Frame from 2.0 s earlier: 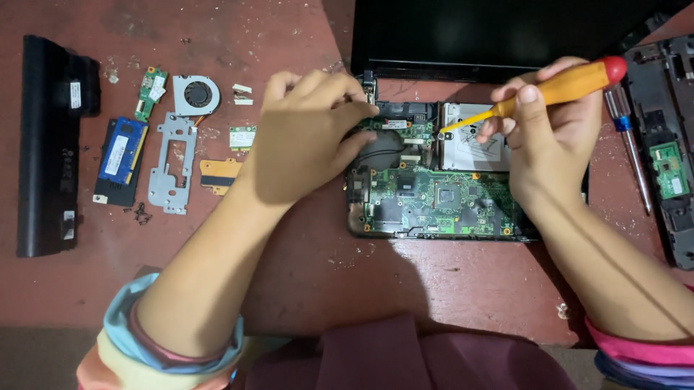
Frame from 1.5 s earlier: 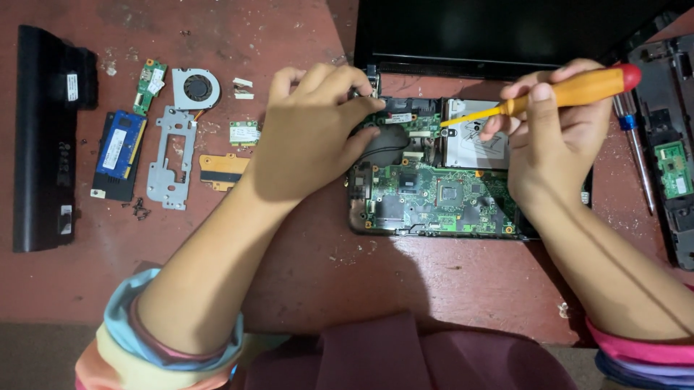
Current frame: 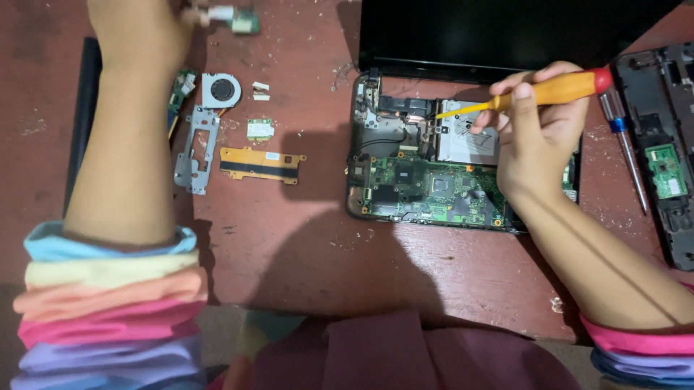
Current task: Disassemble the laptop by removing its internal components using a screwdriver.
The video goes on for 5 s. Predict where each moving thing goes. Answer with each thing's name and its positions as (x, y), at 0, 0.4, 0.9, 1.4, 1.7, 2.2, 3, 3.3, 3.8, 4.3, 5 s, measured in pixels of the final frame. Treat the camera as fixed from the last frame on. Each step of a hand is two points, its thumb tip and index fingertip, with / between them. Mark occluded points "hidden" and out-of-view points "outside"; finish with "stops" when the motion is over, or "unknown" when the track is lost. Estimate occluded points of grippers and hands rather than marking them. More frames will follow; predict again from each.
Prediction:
yellow screwdriver with red cap: (529, 95) (530, 93) (527, 94) (656, 72) (646, 88) (589, 104) (590, 103) (591, 103) (593, 98) (594, 91) (594, 93)
small green port circuit board with white label: (222, 16) (218, 33) (218, 35) (225, 30) stops
left hand: (201, 14)/(182, 2) (197, 32)/(199, 18) (194, 29)/(196, 18) (378, 92)/(377, 84) (411, 153)/(414, 130) (422, 192)/(431, 172) (432, 201)/(436, 159) (435, 196)/(436, 158) (435, 153)/(425, 141) (412, 106)/(407, 110) (430, 149)/(423, 124)
right hand: (522, 85)/(543, 78) (522, 83)/(542, 77) (519, 82)/(540, 76) outside/(683, 49) outside/(677, 65) (593, 119)/(617, 98) (586, 116)/(613, 94) (587, 115)/(616, 95) (590, 106)/(616, 85) (589, 98)/(615, 78) (587, 98)/(615, 80)

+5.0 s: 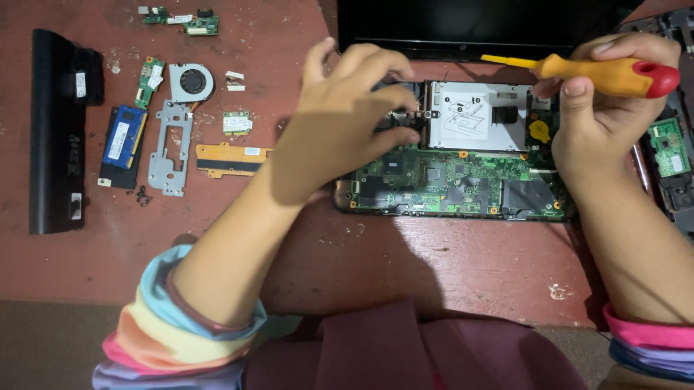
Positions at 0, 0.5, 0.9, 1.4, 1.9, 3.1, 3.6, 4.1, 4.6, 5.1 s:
yellow screwdriver with red cap: (586, 71) (622, 92) (628, 94) (630, 101) (657, 119) (563, 139) (554, 142) (542, 150) (549, 145) (561, 142)
left hand: (415, 138)/(406, 113) (377, 155)/(383, 137) (374, 146)/(375, 120) (373, 147)/(357, 134) (375, 145)/(373, 129) (373, 149)/(370, 130) (372, 150)/(369, 132) (372, 148)/(367, 130) (392, 189)/(383, 116) (394, 206)/(395, 123)
right hand: (578, 78)/(608, 57) (681, 81)/(646, 79) (692, 47)/(664, 52) outside/(652, 65) (657, 93)/(676, 106) (553, 163)/(546, 141) (543, 159)/(556, 140) (558, 162)/(565, 160) (548, 161)/(573, 160) (560, 158)/(572, 155)

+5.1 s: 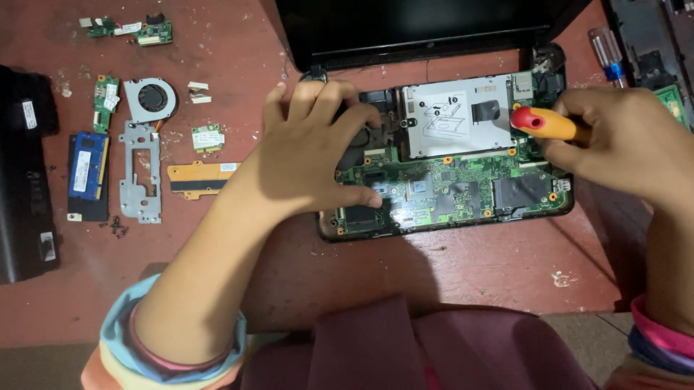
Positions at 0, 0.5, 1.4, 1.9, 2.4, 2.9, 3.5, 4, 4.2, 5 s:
yellow screwdriver with red cap: (548, 125) (499, 181) (549, 149) (536, 126) (601, 100) (663, 59) (600, 90) outside outside (664, 30)
yellow coin cell battery: hidden hidden (97, 9) (50, 58) (56, 68) (63, 62) (63, 62) (63, 62) (63, 62) hidden
left hand: (378, 210)/(371, 124) (445, 198)/(453, 191) (74, 17)/(84, 18) (31, 72)/(41, 64) (32, 48)/(42, 51) (338, 137)/(342, 100) (353, 163)/(353, 123) (505, 180)/(508, 155) (509, 152)/(514, 136) (505, 149)/(519, 124)
right hand: (548, 141)/(561, 136) (477, 209)/(477, 193) (501, 179)/(515, 162) (489, 151)/(511, 141) (544, 116)/(575, 110) (610, 65)/(626, 49) (556, 107)/(572, 89) (689, 9)/(671, 33) (664, 2)/(648, 31) (614, 21)/(627, 53)

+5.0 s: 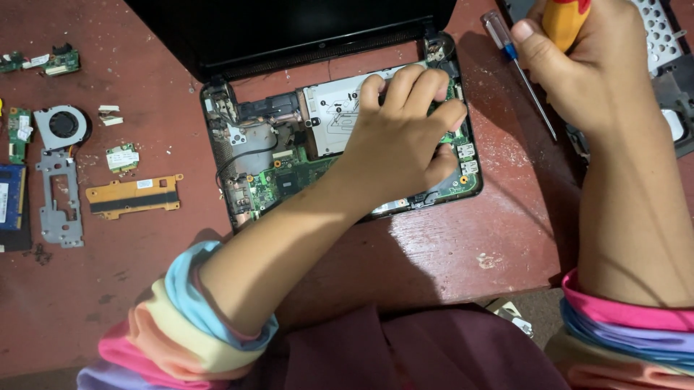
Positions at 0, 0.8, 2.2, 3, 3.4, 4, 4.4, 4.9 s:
yellow screwdriver with red cap: (562, 27) (550, 30) hidden (542, 35) stops
left hand: (437, 152)/(445, 127) (449, 142)/(438, 124) (451, 141)/(443, 117) (438, 138)/(439, 146) (443, 138)/(443, 132) (439, 137)/(438, 136) (440, 132)/(436, 142) (435, 131)/(439, 140)
right hand: (518, 24)/(535, 51) (512, 22)/(549, 37) unknown

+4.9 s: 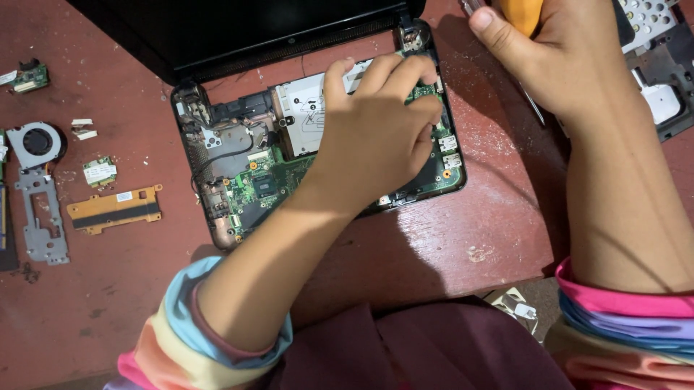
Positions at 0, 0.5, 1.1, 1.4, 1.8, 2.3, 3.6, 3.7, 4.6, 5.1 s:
yellow screwdriver with red cap: (520, 16) (519, 16) (553, 9) (552, 8) (547, 7) (547, 8) (536, 12) (536, 10) (575, 148) (533, 178)
left hand: (417, 125)/(422, 134) (417, 128)/(420, 128) (422, 130)/(420, 123) (424, 132)/(423, 105) (420, 128)/(419, 121) (411, 120)/(419, 124) (427, 108)/(427, 113) (428, 109)/(430, 110) (417, 111)/(421, 126) (428, 118)/(427, 132)
right hand: (481, 10)/(512, 24) (479, 8)/(513, 23) outside/(525, 25) outside/(524, 24) outside/(519, 24) outside/(523, 26) outside/(512, 27) outside/(516, 20) (529, 137)/(558, 135) (498, 166)/(527, 165)

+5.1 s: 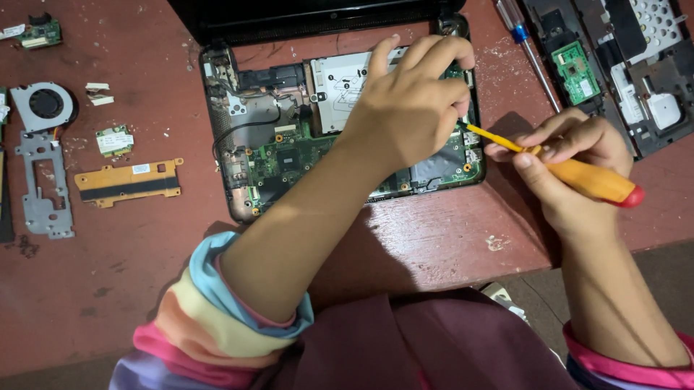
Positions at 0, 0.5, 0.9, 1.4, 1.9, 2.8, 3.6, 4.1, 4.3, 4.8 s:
yellow screwdriver with red cap: (558, 168) (576, 173) (524, 104) stops
screwdriver with clear and blue handle: (528, 52) (528, 52) (528, 52) (555, 21) (613, 148) (543, 190) (559, 174) (559, 169) (602, 167) (603, 173)
left hand: (452, 108)/(450, 122) (459, 108)/(453, 117) (456, 107)/(451, 115) (448, 112)/(452, 120) (452, 111)/(457, 119) (470, 102)/(476, 101) (470, 107)/(475, 114) (463, 110)/(473, 114) (476, 98)/(474, 103) (470, 117)/(476, 111)
right hand: (520, 157)/(550, 157) (534, 151)/(566, 156) (548, 93)/(535, 83) (575, 69)/(567, 75) (528, 138)/(563, 144) (501, 155)/(520, 178) (510, 146)/(532, 160) (509, 146)/(532, 157) (537, 131)/(572, 144) (549, 123)/(558, 148)

